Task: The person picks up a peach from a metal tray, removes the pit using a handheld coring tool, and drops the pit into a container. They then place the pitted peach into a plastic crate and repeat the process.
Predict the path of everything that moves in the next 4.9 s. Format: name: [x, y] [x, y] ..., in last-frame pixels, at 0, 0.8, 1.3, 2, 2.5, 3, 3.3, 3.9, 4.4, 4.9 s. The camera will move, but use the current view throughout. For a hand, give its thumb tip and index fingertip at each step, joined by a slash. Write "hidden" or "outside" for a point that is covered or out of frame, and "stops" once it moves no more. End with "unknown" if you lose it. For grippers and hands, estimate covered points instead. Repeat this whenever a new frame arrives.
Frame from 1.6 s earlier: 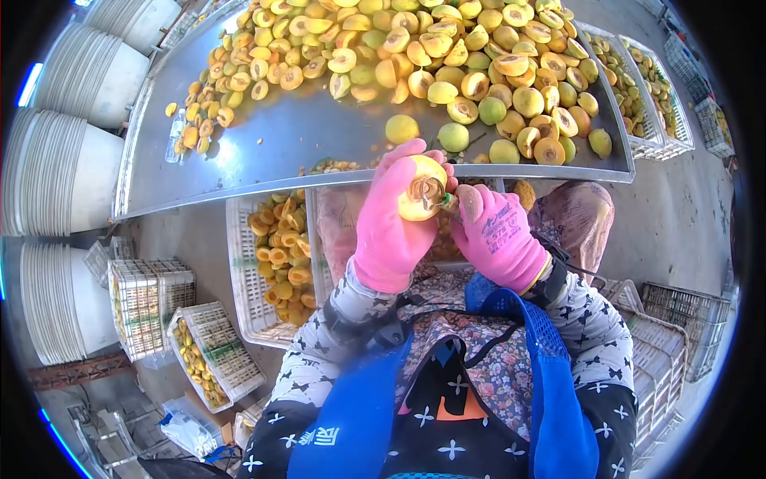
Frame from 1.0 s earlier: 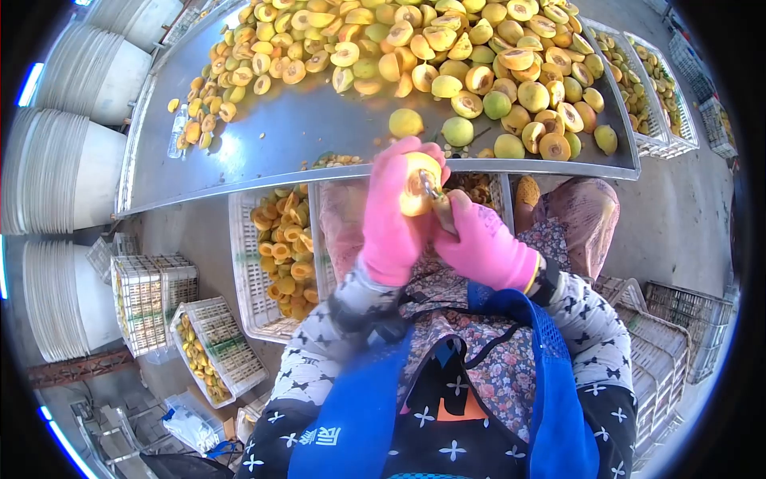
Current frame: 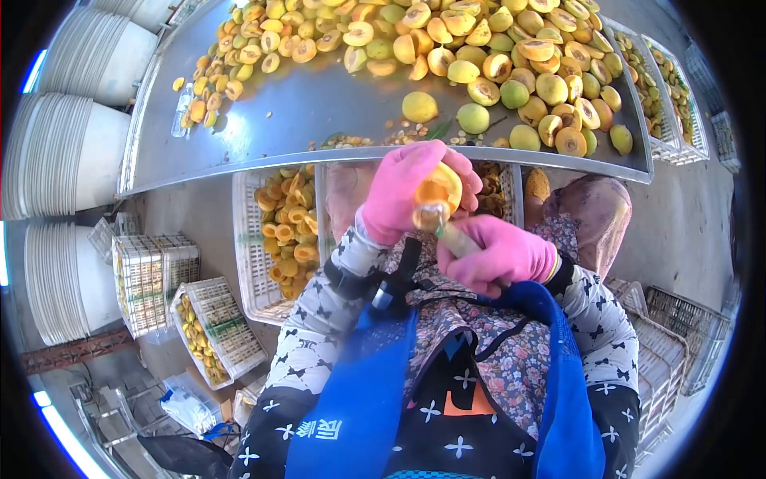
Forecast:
metal coring tool: [452, 236] [503, 183] [471, 162] [457, 195] [456, 210] [438, 219] [456, 232] [520, 191] [466, 153] [463, 170]
yellow peach half: [419, 107] [413, 103] [439, 153] [448, 166] [444, 181] [427, 191] hidden hidden hidden hidden
yellow peach half: [440, 61] [440, 61] [440, 61] [440, 61] [440, 61] [440, 61] [440, 61] [441, 73] [429, 137] [433, 159]
left hand: [436, 142]/[465, 170] [414, 99]/[422, 81] [412, 120]/[447, 112] [431, 131]/[449, 132] [439, 130]/[467, 162] [413, 149]/[442, 177] [297, 160]/[306, 157] [437, 88]/[434, 71] [407, 113]/[435, 98] [437, 134]/[440, 121]
right hand: [452, 273]/[452, 275] [501, 210]/[504, 180] [472, 182]/[482, 156] [452, 222]/[462, 204] [448, 246]/[452, 250] [441, 256]/[442, 261] [467, 256]/[470, 244] [529, 210]/[527, 188] [468, 177]/[474, 142] [463, 198]/[471, 172]

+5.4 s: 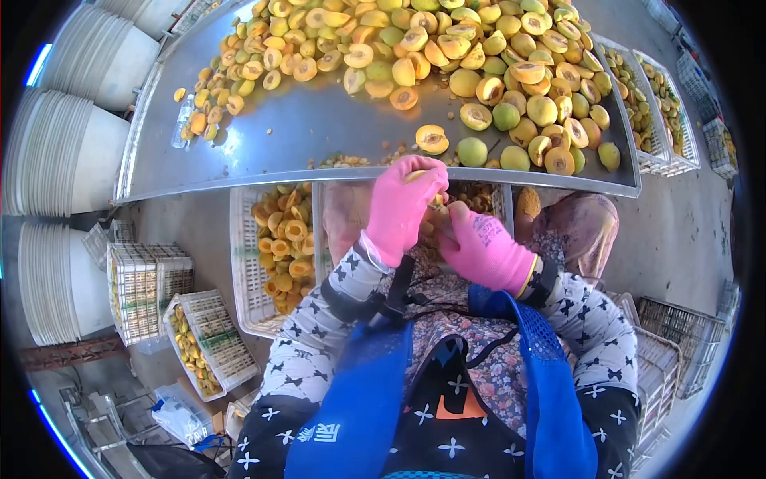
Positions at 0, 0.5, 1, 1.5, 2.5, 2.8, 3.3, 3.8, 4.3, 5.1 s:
metal coring tool: [443, 218] [446, 225] [439, 236] [459, 237] [473, 217] [453, 215] [451, 238] [442, 226] [443, 226] [431, 235]
yellow peach half: [425, 189] [436, 191] [430, 206] hidden hidden hidden hidden hidden hidden hidden
yellow peach half: [432, 139] [432, 139] [432, 139] [432, 139] [396, 192] [426, 202] [420, 216] [411, 216] [410, 217] [416, 212]
left hand: [439, 168]/[438, 165] [424, 158]/[441, 167] [425, 162]/[448, 195] [381, 142]/[362, 123] [383, 176]/[401, 159] [415, 184]/[429, 161] [442, 217]/[437, 195] [394, 187]/[416, 178] [419, 203]/[420, 176] [401, 181]/[415, 171]
right hand: [441, 238]/[448, 221] [438, 256]/[436, 256] [437, 275]/[433, 274] [466, 258]/[474, 241] [467, 241]/[476, 223] [449, 233]/[460, 215] [452, 252]/[463, 239] [441, 252]/[453, 232] [437, 246]/[450, 227] [423, 262]/[431, 249]

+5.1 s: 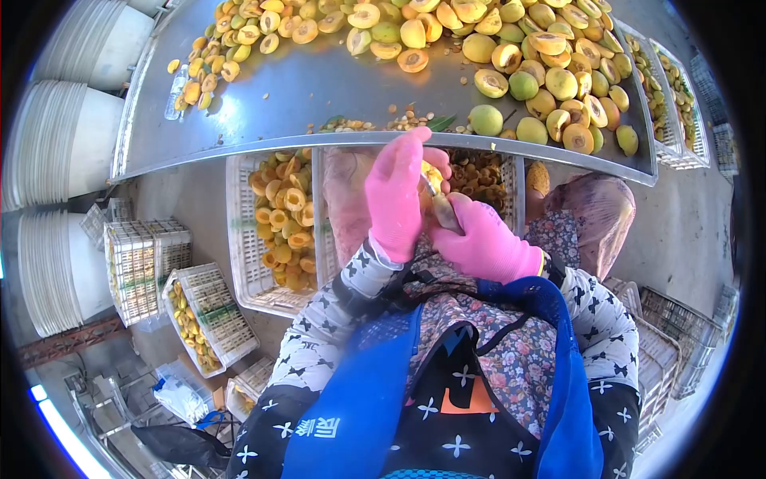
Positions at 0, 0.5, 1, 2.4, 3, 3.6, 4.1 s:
metal coring tool: [443, 208] [444, 214] [444, 233] [457, 205] [472, 198] [491, 194] [465, 189]
yellow peach half: [429, 182] [435, 185] [436, 204] hidden hidden hidden hidden
left hand: [412, 146]/[427, 136] [426, 153]/[435, 144] [426, 165]/[451, 165] [309, 237]/[303, 234] [308, 241]/[303, 232] [370, 215]/[357, 205] [354, 216]/[343, 197]
right hand: [434, 238]/[443, 224] [438, 244]/[442, 239] [447, 265]/[446, 261] [450, 220]/[455, 215] [462, 211]/[466, 205] [480, 207]/[488, 202] [455, 200]/[458, 194]

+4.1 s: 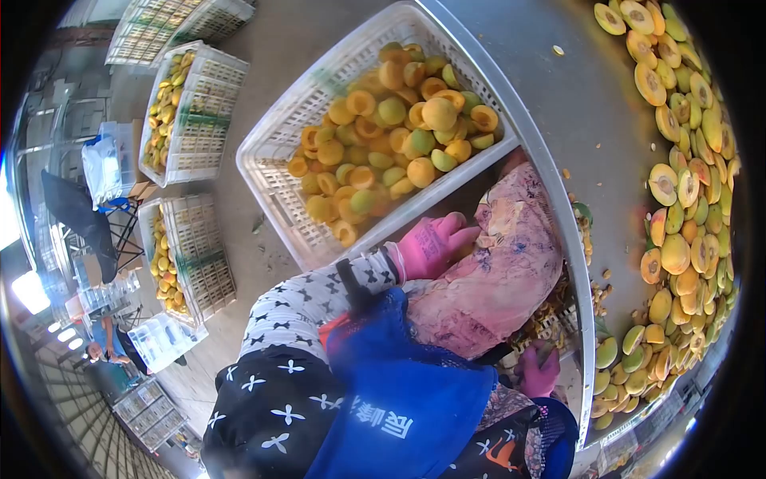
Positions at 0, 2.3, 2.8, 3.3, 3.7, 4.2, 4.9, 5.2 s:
metal coring tool: [542, 353] hidden hidden hidden [612, 425] [589, 444] [602, 417] [589, 429]
left hand: [461, 255]/[477, 232] outside outside outside [705, 143]/[695, 123] [715, 286]/[721, 270] [641, 122]/[652, 108] [695, 228]/[692, 209]

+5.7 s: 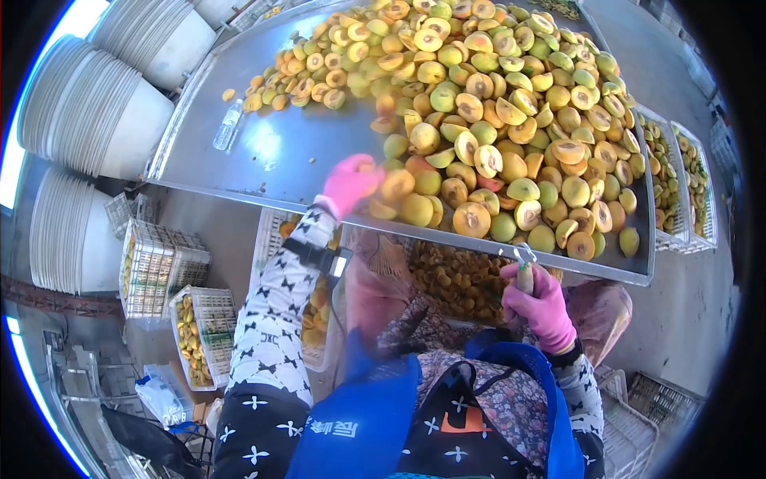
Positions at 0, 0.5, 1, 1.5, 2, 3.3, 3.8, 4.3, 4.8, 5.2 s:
metal coring tool: [524, 273] [491, 253] [494, 285] [475, 281] hidden [454, 277] [434, 294] [437, 305] [468, 319] [515, 279]
orange-yellow peach half: [394, 186] [466, 246] [450, 253] [449, 268] [449, 267] [425, 269] [422, 268] [435, 280] [354, 278] hidden
left hand: [379, 174]/[377, 166] [467, 254]/[475, 240] [434, 242]/[456, 225] [441, 248]/[463, 234] [456, 274]/[463, 263] [406, 252]/[432, 233] [417, 254]/[429, 241] [427, 250]/[448, 262] [370, 263]/[374, 256] [422, 210]/[407, 185]
right hand: [507, 294]/[505, 273] [480, 272]/[494, 260] [485, 301]/[497, 281] [470, 298]/[485, 278] [466, 296]/[472, 276] [457, 293]/[464, 273] [435, 312]/[444, 297] [430, 326]/[437, 316] [469, 337]/[477, 327] [511, 298]/[523, 288]

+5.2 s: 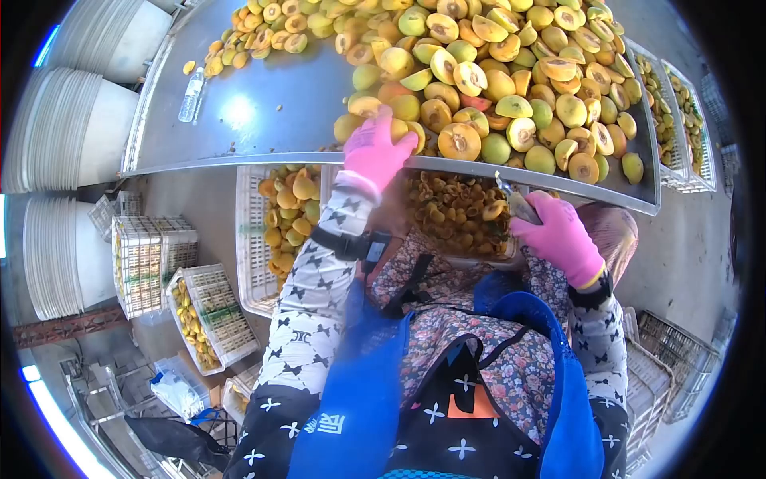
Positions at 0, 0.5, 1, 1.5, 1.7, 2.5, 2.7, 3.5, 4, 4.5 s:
metal coring tool: [517, 204] [472, 196] [461, 212] [455, 232] [451, 246] [501, 200] [512, 216] [451, 212] [450, 240] [485, 232]
yellow peach half: [394, 131] [424, 181] [441, 212] [444, 208] [439, 224] hidden hidden hidden hidden hidden
yellow peach half: [347, 128] [347, 128] [347, 128] [347, 128] [347, 128] [347, 128] [348, 126] [428, 212] [437, 209] hidden
left hand: [402, 137]/[382, 113] [395, 141]/[432, 128] [448, 184]/[454, 170] [439, 168]/[452, 180] [445, 176]/[458, 200] [349, 132]/[324, 115] [361, 134]/[348, 110] [428, 182]/[442, 168] [434, 174]/[454, 181] [311, 160]/[310, 159]
right hand: [516, 225]/[527, 214] [469, 220]/[479, 180] [471, 228]/[477, 207] [443, 253]/[456, 246] [450, 262]/[453, 255] [501, 219]/[511, 205] [514, 237]/[520, 211] [461, 237]/[469, 217] [441, 285]/[442, 277] [483, 261]/[491, 258]

